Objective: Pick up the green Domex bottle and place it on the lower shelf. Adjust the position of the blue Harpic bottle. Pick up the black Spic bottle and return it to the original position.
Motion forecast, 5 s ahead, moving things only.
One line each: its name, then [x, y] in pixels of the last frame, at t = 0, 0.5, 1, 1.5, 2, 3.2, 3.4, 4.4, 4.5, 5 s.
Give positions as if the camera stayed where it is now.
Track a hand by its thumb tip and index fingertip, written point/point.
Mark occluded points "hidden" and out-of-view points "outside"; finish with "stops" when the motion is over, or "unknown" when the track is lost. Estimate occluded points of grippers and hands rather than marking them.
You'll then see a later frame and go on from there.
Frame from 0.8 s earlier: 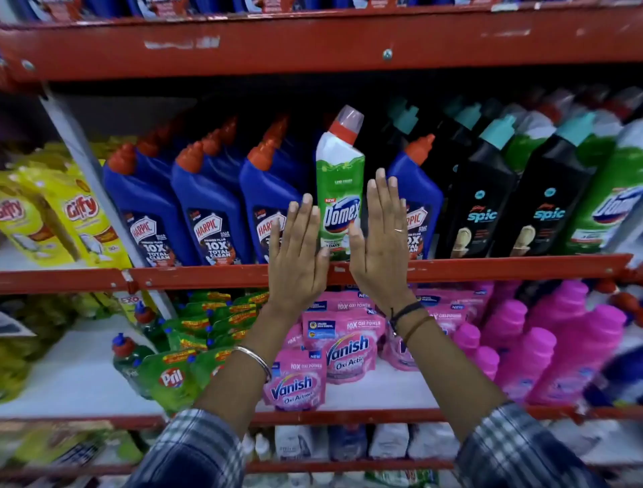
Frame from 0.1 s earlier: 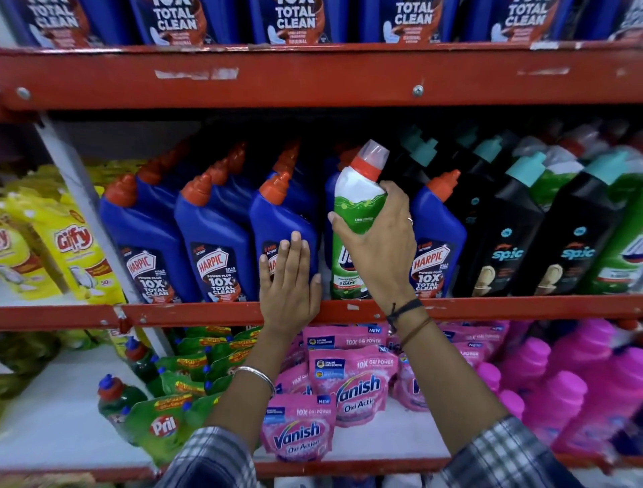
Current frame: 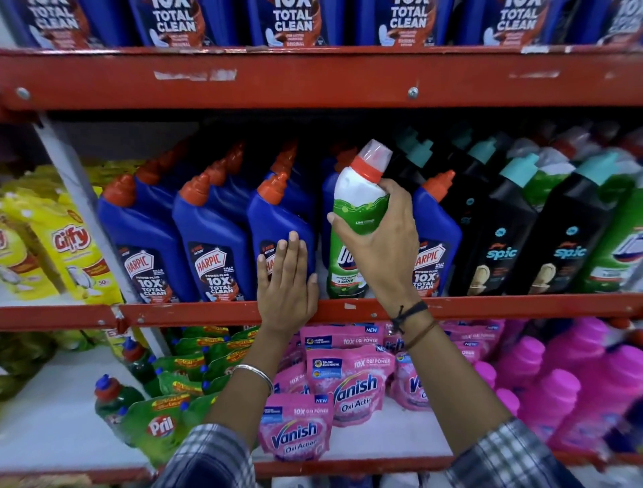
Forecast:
green Domex bottle: [358, 221] [408, 297] [397, 382] [389, 400] [385, 404] stops
blue Harpic bottle: [433, 239] [433, 239] [433, 239] [433, 239] [433, 239] [352, 242] [354, 240] stops
black Spic bottle: [568, 231] [568, 231] [568, 231] [568, 231] [568, 231] [568, 231] [568, 231] [570, 230] [576, 233] [506, 207]
right hand: [332, 211]/[379, 180] [385, 286]/[437, 254] [378, 378]/[413, 356] [370, 399]/[407, 375] [399, 271]/[456, 254] [320, 265]/[385, 249] [321, 271]/[388, 252] [526, 252]/[602, 242] [529, 252]/[609, 242] [454, 239]/[530, 216]

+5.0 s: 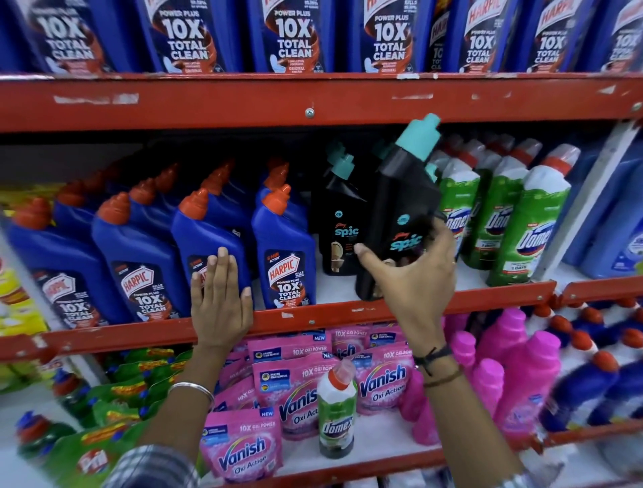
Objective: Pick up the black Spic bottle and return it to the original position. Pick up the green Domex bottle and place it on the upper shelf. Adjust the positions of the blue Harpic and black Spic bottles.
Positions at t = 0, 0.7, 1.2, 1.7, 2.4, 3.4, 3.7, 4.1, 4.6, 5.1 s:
green Domex bottle: [338, 411] [338, 411] [338, 411] [339, 406] [378, 362] [478, 218] [482, 222] stops
black Spic bottle: [402, 211] [353, 234] [348, 238] stops
left hand: [244, 283]/[225, 251] [242, 285]/[224, 254] [242, 284]/[225, 254] [240, 282]/[221, 255] [239, 283]/[219, 255] [242, 284]/[223, 253] [242, 284]/[223, 254] [241, 269]/[228, 240] [284, 207]/[267, 190] [282, 206]/[273, 200]
right hand: [362, 242]/[428, 219] [321, 257]/[384, 237] [330, 307]/[370, 291] [312, 419]/[360, 397] [349, 388]/[386, 368] [449, 238]/[497, 220] [453, 243]/[507, 225] [462, 235]/[506, 227] [341, 183]/[354, 169] [344, 181]/[355, 172]

